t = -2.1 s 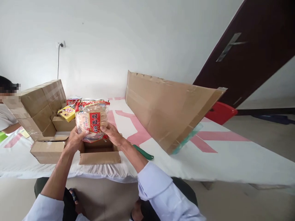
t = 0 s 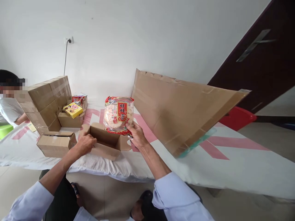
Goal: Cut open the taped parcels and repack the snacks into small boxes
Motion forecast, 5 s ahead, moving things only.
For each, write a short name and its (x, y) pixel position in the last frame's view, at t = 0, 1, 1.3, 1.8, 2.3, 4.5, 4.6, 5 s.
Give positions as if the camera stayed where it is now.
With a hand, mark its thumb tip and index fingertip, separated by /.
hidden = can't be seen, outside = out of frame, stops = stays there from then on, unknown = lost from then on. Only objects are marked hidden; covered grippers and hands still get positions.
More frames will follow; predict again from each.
red and clear rice cracker bag: (118, 115) (121, 127) (121, 131) (121, 134) (121, 135) (75, 106) stops
small cardboard box: (104, 141) (76, 126) (71, 122) (74, 116) (76, 112) (74, 116) stops
green utility knife: (149, 154) (149, 154) (149, 154) (149, 154) (149, 154) (149, 154) (149, 154) (142, 150)
right hand: (125, 122)/(124, 120) (127, 133)/(125, 132) (126, 137)/(124, 135) (126, 139)/(124, 136) (128, 139)/(125, 137) (75, 106)/(79, 108) (79, 107)/(81, 108) (130, 144)/(131, 142)

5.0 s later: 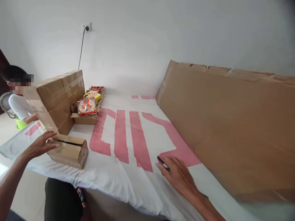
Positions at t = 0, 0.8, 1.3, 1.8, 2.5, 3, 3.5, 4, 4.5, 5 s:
small cardboard box: (68, 150) (87, 152) (107, 158) (106, 158) (109, 158) (110, 157) (112, 159) (112, 159) (111, 160) (110, 157)
green utility knife: (173, 172) (175, 174) (174, 174) (174, 173) (176, 174) (153, 151) (112, 148) (107, 143) (109, 145) (118, 145)
left hand: (58, 143)/(58, 134) (80, 150)/(75, 140) (90, 154)/(89, 150) (87, 150)/(91, 149) (95, 156)/(97, 146) (94, 154)/(95, 145) (93, 154)/(94, 148) (94, 155)/(95, 148) (95, 156)/(96, 147) (95, 155)/(97, 145)
right hand: (157, 163)/(157, 159) (178, 181)/(179, 178) (178, 180)/(178, 177) (178, 180)/(178, 177) (178, 181)/(179, 178) (163, 158)/(157, 158) (119, 147)/(118, 150) (112, 141)/(113, 145) (108, 144)/(113, 147) (119, 141)/(123, 145)

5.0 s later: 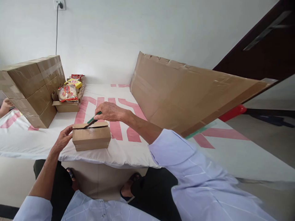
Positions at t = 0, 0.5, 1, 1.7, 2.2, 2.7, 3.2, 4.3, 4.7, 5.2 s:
green utility knife: (94, 119) (110, 117) (137, 135) (135, 141) (135, 141) (135, 141) (135, 141) (135, 141) (135, 141) hidden
green and clear bag of beans: hidden hidden (91, 134) (91, 134) (91, 134) (91, 134) (90, 135) (92, 116) (85, 109) (89, 98)
left hand: (77, 132)/(79, 126) (77, 132)/(79, 126) (77, 138)/(78, 121) (77, 142)/(78, 122) (79, 130)/(80, 126) (74, 133)/(77, 128) (85, 139)/(81, 127) (85, 131)/(84, 116) (88, 123)/(84, 116) (85, 102)/(86, 102)
right hand: (95, 118)/(98, 121) (109, 117)/(112, 121) (139, 136)/(135, 132) (101, 141)/(99, 119) (104, 129)/(101, 120) (104, 131)/(102, 132) (103, 135)/(100, 137) (88, 103)/(95, 106) (101, 93)/(99, 84) (94, 106)/(92, 104)

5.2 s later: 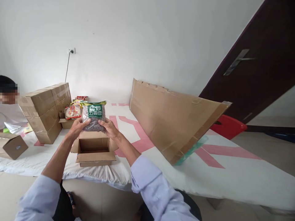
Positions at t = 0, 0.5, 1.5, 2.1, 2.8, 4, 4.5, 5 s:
small cardboard box: (94, 151) (94, 151) (94, 151) (94, 151) (101, 146) (73, 129) (65, 128) (68, 127)
green and clear bag of beans: (94, 116) (93, 119) (93, 122) (93, 121) (128, 133) (102, 116) (76, 117) (78, 123)
right hand: (97, 122)/(96, 121) (97, 126)/(97, 123) (96, 127)/(97, 125) (96, 128)/(96, 125) (129, 145)/(127, 141) (105, 123)/(104, 122) (78, 120)/(81, 121) (78, 124)/(81, 124)

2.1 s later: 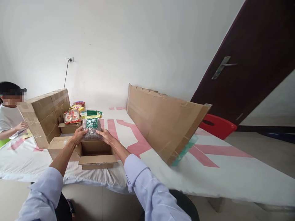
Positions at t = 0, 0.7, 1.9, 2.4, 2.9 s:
small cardboard box: (97, 154) (99, 148) (72, 133) (64, 132) (68, 131)
green and clear bag of beans: (91, 125) (124, 135) (100, 119) (76, 121) (78, 127)
left hand: (91, 129)/(89, 127) (93, 158)/(98, 156) (65, 138)/(71, 137) (67, 134)/(65, 135) (67, 136)/(67, 135)
right hand: (95, 131)/(94, 128) (125, 147)/(124, 143) (103, 127)/(102, 126) (78, 124)/(80, 125) (77, 128)/(80, 128)

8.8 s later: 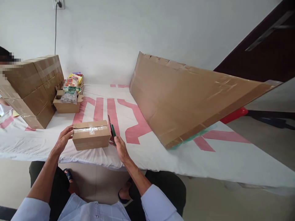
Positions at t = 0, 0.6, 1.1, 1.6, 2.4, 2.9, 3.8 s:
green utility knife: (113, 130) (96, 125) (89, 124) (90, 123) (99, 121) (113, 122) (130, 140)
left hand: (74, 130)/(76, 127) (74, 134)/(78, 130) (73, 135)/(78, 130) (74, 135)/(77, 131) (75, 134)/(78, 129) (76, 133)/(78, 128) (76, 138)/(79, 127)
right hand: (115, 137)/(111, 140) (99, 128)/(101, 130) (93, 126)/(93, 128) (93, 123)/(96, 126) (104, 121)/(104, 124) (115, 122)/(113, 125) (134, 144)/(132, 139)

